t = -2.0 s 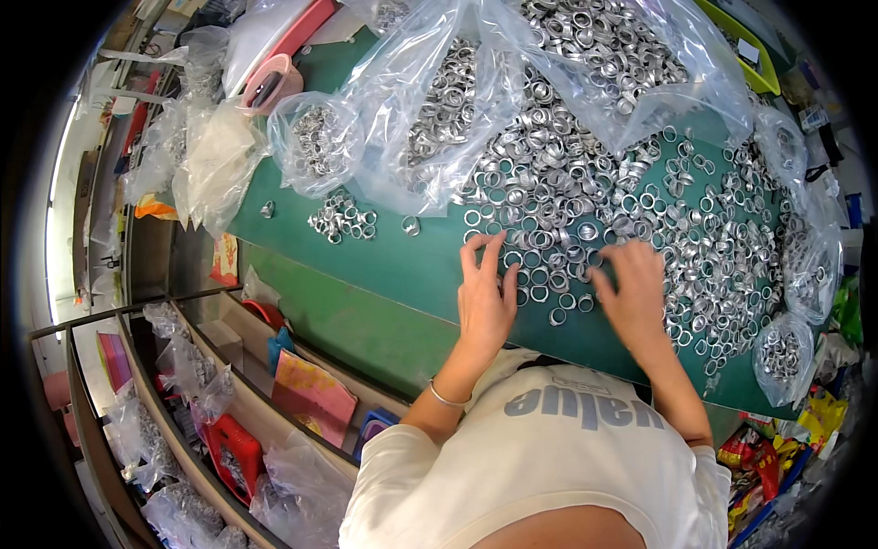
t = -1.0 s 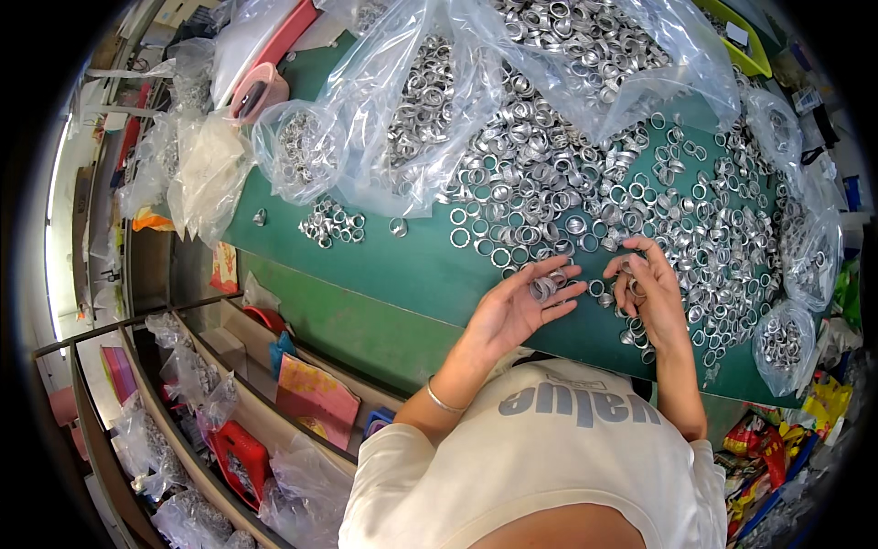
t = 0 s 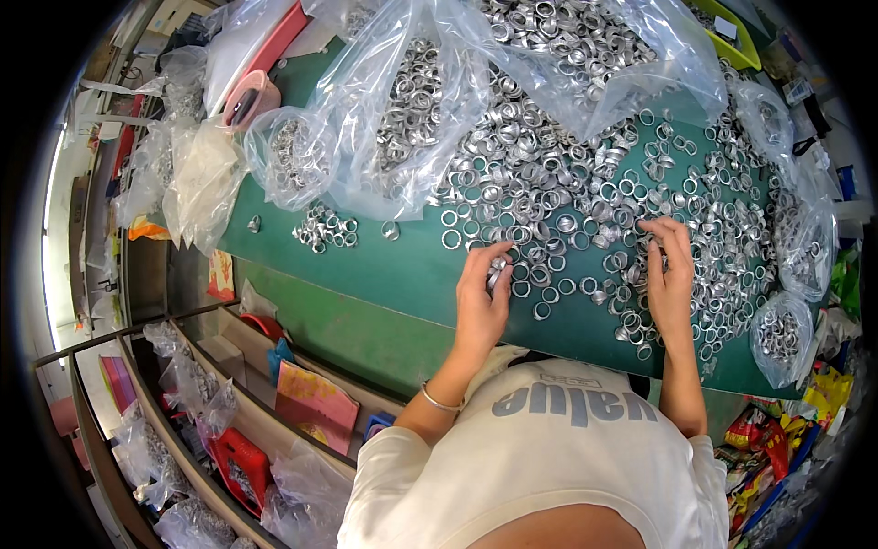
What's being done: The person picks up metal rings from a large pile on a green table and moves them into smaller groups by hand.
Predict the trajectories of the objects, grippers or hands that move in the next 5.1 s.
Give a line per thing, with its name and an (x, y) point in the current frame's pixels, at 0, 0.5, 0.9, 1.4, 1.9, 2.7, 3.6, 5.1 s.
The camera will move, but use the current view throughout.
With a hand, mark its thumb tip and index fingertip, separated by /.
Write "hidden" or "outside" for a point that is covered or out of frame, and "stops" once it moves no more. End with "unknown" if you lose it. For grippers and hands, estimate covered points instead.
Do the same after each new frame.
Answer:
handful of silver metal rings: (497, 270) (489, 278) (500, 275) (513, 270) (527, 266) (532, 261) (542, 274) (528, 266)
small bunch of silver metal rings: (618, 254) (616, 248) (614, 243) (623, 250) (631, 255) (617, 242) (583, 265) (621, 268)
left hand: (509, 272)/(511, 249) (488, 262)/(501, 230) (509, 257)/(528, 235) (531, 240)/(538, 225) (544, 271)/(548, 236) (534, 248)/(542, 240) (569, 275)/(568, 254) (543, 254)/(541, 226)
right hand: (656, 241)/(645, 224) (583, 252)/(587, 246) (618, 239)/(617, 240) (599, 264)/(605, 254) (622, 260)/(615, 241) (585, 247)/(587, 222) (582, 258)/(572, 256) (621, 242)/(605, 238)

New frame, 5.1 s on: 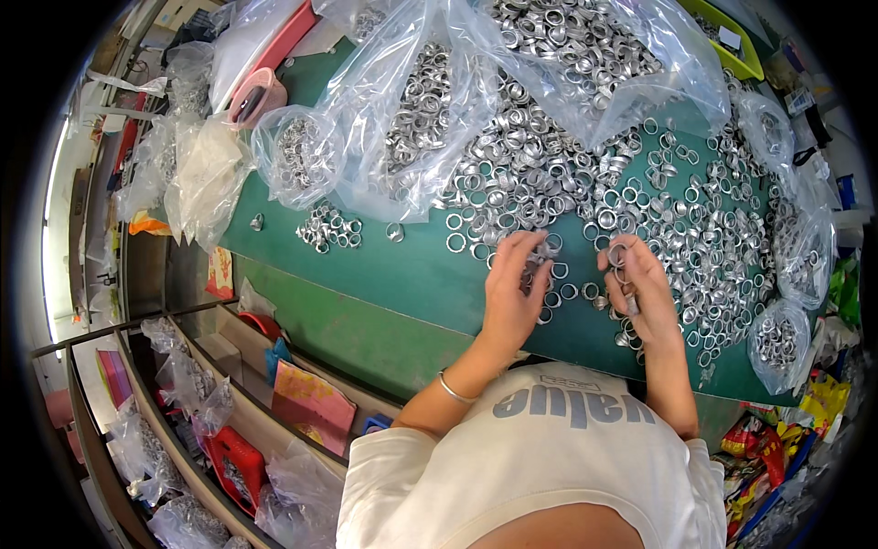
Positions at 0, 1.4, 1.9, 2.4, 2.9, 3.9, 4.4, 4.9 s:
handful of silver metal rings: (531, 270) (497, 309) (497, 314) (496, 318) (474, 299) hidden hidden hidden
small bunch of silver metal rings: (623, 274) hidden (595, 308) (587, 278) (584, 271) (577, 258) (570, 254) (582, 256)
left hand: (546, 259)/(545, 231) (506, 301)/(513, 296) (526, 309)/(523, 295) (506, 289)/(517, 300) (499, 290)/(493, 288) (534, 301)/(532, 291) (537, 300)/(535, 290) (541, 300)/(540, 288)
right hand: (623, 249)/(608, 244) (539, 330)/(539, 313) (571, 287)/(564, 289) (578, 274)/(583, 266) (531, 293)/(528, 282) (580, 264)/(580, 249) stops

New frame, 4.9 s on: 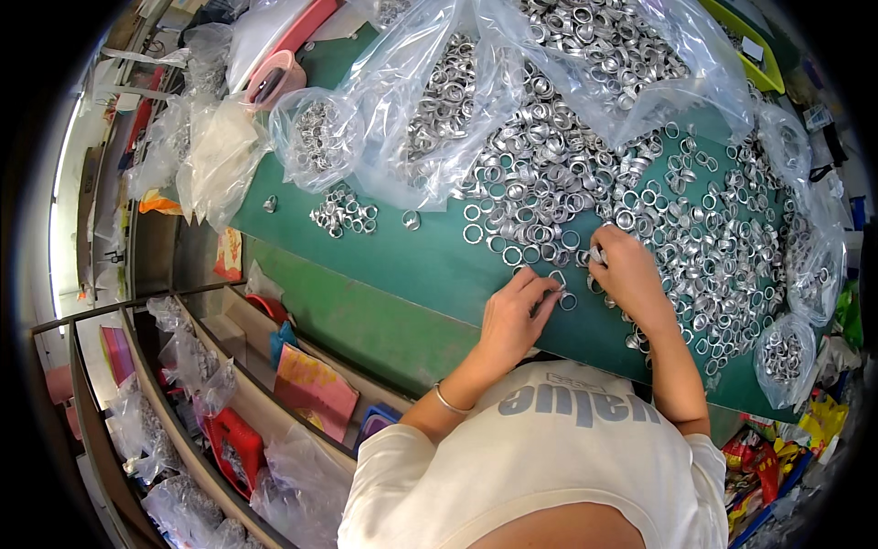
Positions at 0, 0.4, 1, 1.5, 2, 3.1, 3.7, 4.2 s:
handful of silver metal rings: hidden hidden hidden hidden (533, 299) (666, 327) (646, 314) (632, 312)
small bunch of silver metal rings: (597, 255) (585, 255) (582, 253) (586, 251) (597, 272) (781, 365) (772, 357) hidden
left hand: (554, 297)/(554, 285) (556, 295)/(555, 284) (555, 295)/(554, 285) (555, 294)/(554, 284) (556, 290)/(553, 281) (681, 340)/(691, 328) (661, 325)/(669, 312) (650, 318)/(656, 312)
right hand: (597, 257)/(599, 247) (592, 257)/(593, 248) (590, 256)/(591, 248) (592, 253)/(592, 246) (586, 279)/(583, 272) (778, 358)/(788, 356) (771, 352)/(778, 348) (776, 357)/(780, 352)

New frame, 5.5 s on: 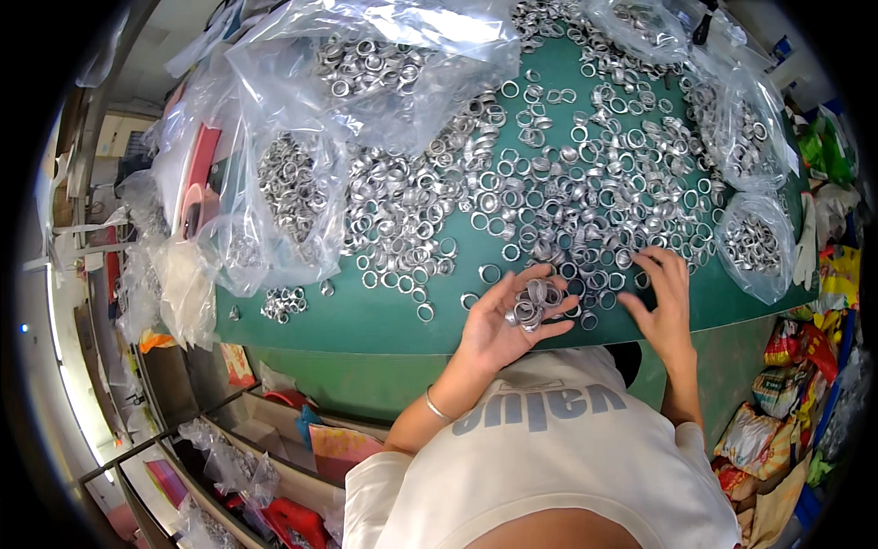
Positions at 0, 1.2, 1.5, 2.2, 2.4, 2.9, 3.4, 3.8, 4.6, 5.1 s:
handful of silver metal rings: (534, 302) (508, 304) (502, 304) (493, 325) (495, 325) (494, 332) (495, 332) (500, 311) (506, 322) (503, 321)
small bunch of silver metal rings: hidden hidden (576, 290) (599, 282) (599, 293) (569, 292) (602, 287) (553, 262) (572, 241) (569, 236)
left hand: (508, 275)/(543, 264) (537, 312)/(544, 300) (524, 303)/(527, 292) (478, 296)/(511, 291) (486, 292)/(510, 292) (504, 318)/(512, 310) (491, 305)/(508, 299) (518, 304)/(513, 287) (498, 300)/(525, 287) (500, 298)/(514, 287)
right hand: (624, 298)/(636, 262) (582, 295)/(581, 283) (577, 302)/(579, 285) (602, 283)/(590, 266) (573, 293)/(569, 285) (565, 290)/(567, 279) (594, 256)/(584, 263) (554, 261)/(548, 252) (555, 232)/(557, 225) (559, 243)/(560, 225)

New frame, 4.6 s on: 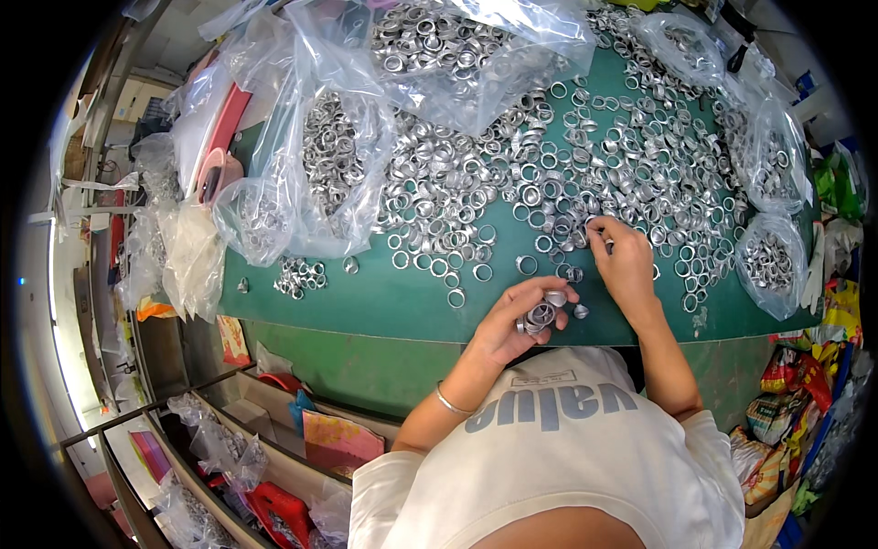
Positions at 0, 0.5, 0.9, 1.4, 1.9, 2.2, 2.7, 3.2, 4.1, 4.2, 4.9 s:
handful of silver metal rings: (540, 314) (537, 313) (539, 312) (539, 313) (539, 312) (534, 312) (534, 306) (534, 305) (531, 301) (533, 301) (555, 276)
small bunch of silver metal rings: (606, 243) (604, 238) (610, 234) (642, 244) (594, 208) (567, 190) (602, 205) (613, 216) (634, 163) (611, 157) (627, 126)
left hand: (536, 290)/(561, 281) (537, 290)/(551, 280) (540, 290)/(552, 282) (542, 291)/(552, 282) (538, 290)/(554, 279) (533, 291)/(548, 277) (532, 286)/(549, 273) (535, 283)/(550, 272) (536, 280)/(543, 275) (539, 282)/(545, 276) (556, 252)/(569, 246)
right hand: (590, 232)/(593, 226) (593, 244)/(596, 226) (600, 232)/(602, 226) (619, 225)/(623, 220) (569, 202)/(570, 193) (562, 193)/(564, 190) (596, 175)/(589, 186) (605, 173)/(609, 199) (601, 154)/(602, 157) (590, 155)/(596, 148) (598, 124)/(599, 118)

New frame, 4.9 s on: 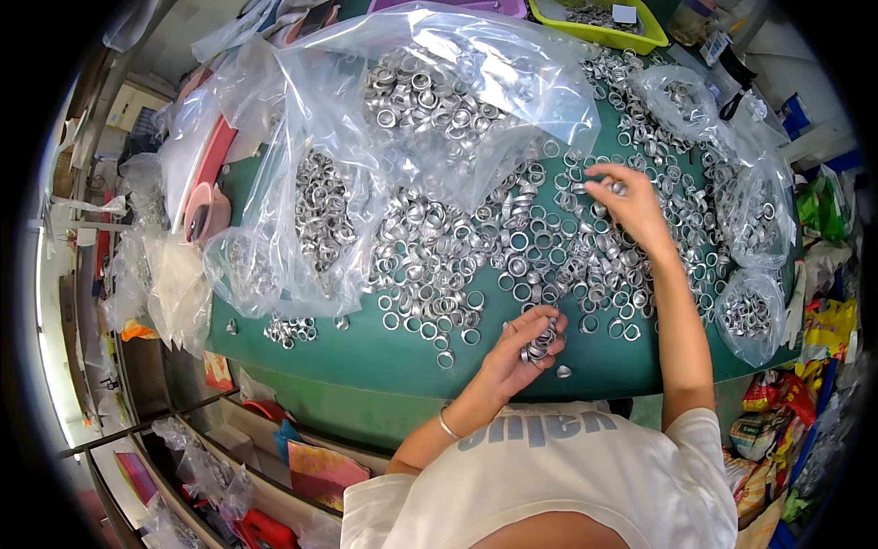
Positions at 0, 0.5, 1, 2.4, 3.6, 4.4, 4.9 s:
handful of silver metal rings: (539, 342) (545, 333) (542, 330) (556, 319) (512, 304) (418, 80) hidden
small bunch of silver metal rings: (616, 188) (579, 190) (601, 208) hidden hidden hidden hidden
left hand: (541, 320)/(554, 312) (547, 311)/(557, 304) (539, 310)/(550, 302) (536, 289)/(559, 271) (492, 280)/(509, 267) (376, 56)/(392, 47) (505, 238)/(511, 213)
right hand: (587, 187)/(588, 179) (579, 198)/(585, 188) (591, 218)/(600, 205) (553, 304)/(553, 290) (583, 297)/(573, 284) (574, 284)/(571, 276) (639, 278)/(654, 257)

